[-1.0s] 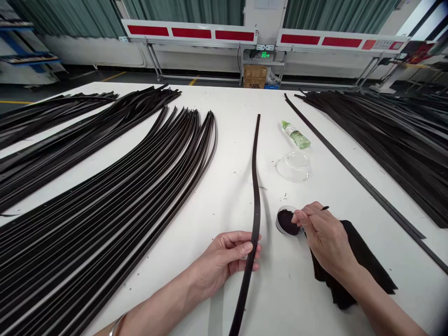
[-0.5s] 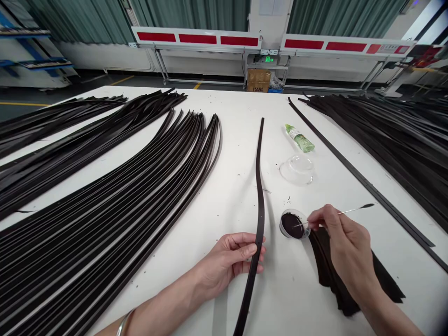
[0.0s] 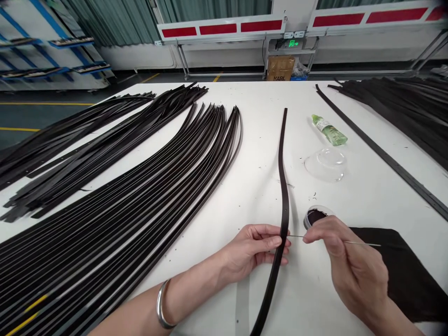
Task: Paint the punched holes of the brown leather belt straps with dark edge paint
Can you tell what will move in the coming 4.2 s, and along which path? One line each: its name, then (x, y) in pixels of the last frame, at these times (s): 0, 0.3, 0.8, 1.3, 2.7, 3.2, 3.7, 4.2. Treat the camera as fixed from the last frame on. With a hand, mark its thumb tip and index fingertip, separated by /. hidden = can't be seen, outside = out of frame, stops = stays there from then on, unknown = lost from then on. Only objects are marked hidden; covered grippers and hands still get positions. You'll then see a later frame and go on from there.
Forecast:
thin metal paint applicator rod: (339, 241) (338, 246) (336, 250) (336, 249) (363, 216) (340, 244) (336, 249) (354, 250)
right hand: (328, 240)/(314, 246) (317, 244)/(306, 247) (313, 244)/(299, 248) (311, 245)/(297, 250) (355, 213)/(335, 227) (321, 242)/(309, 245) (314, 245)/(302, 248) (331, 243)/(312, 242)

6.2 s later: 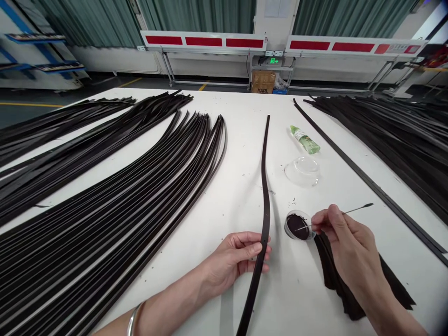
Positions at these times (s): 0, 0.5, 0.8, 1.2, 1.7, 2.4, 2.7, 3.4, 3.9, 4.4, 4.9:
thin metal paint applicator rod: (335, 217) (312, 247) (311, 249) (308, 251) (309, 251) (299, 241) (303, 211) (322, 219) (331, 221) (325, 237) (312, 253)
right hand: (331, 214)/(315, 225) (298, 246)/(285, 251) (293, 246)/(279, 250) (289, 247)/(276, 253) (289, 248)/(277, 252) (276, 230)/(286, 229) (290, 203)/(290, 195) (312, 219)/(310, 232) (318, 219)/(313, 232) (312, 235)/(298, 246) (293, 251)/(280, 256)

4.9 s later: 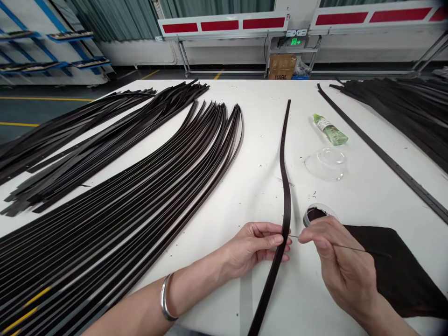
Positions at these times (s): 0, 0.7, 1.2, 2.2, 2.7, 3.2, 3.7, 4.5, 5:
thin metal paint applicator rod: (339, 245) (333, 251) (360, 236) (367, 210) (345, 212) (372, 213) (340, 241) (334, 244) (348, 245)
left hand: (286, 239)/(290, 234) (285, 239)/(289, 233) (285, 238)/(289, 232) (287, 237)/(289, 234) (287, 235)/(288, 231) (288, 219)/(296, 218) (286, 241)/(288, 235) stops
right hand: (315, 242)/(302, 245) (311, 241)/(299, 246) (327, 227)/(312, 226) (347, 209)/(335, 215) (333, 212)/(327, 221) (360, 212)/(340, 222) (321, 239)/(307, 242) (312, 241)/(300, 243) (328, 241)/(310, 242)

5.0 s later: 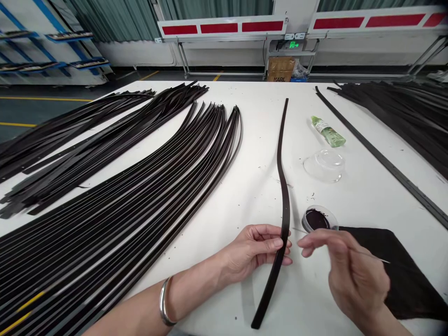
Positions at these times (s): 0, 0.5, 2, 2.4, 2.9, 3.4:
thin metal paint applicator rod: (346, 247) (337, 226) (370, 217) (351, 249) (345, 252) (338, 258)
right hand: (327, 243)/(309, 244) (300, 208)/(309, 206) (360, 214)/(339, 225) (331, 247)/(318, 253) (321, 248)/(308, 254) (315, 249)/(303, 255)

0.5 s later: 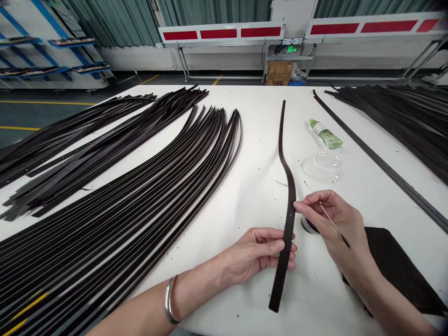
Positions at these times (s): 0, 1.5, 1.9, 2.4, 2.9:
dark brown leather belt strap: (291, 185) (284, 182) stops
thin metal paint applicator rod: (333, 224) (365, 215) (347, 246) (340, 248) (335, 254)
right hand: (298, 207)/(306, 206) (355, 212)/(336, 224) (328, 244)/(315, 250) (319, 246)/(306, 251) (313, 246)/(301, 251)

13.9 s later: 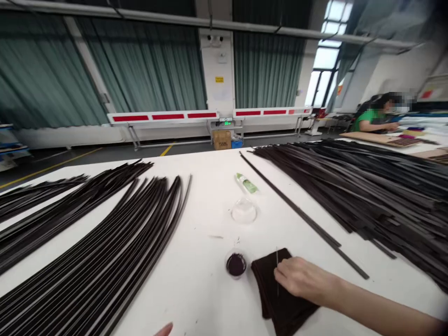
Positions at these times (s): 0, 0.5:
thin metal paint applicator rod: (278, 273) (327, 219)
right hand: (287, 272)/(282, 281) (316, 220)/(316, 217)

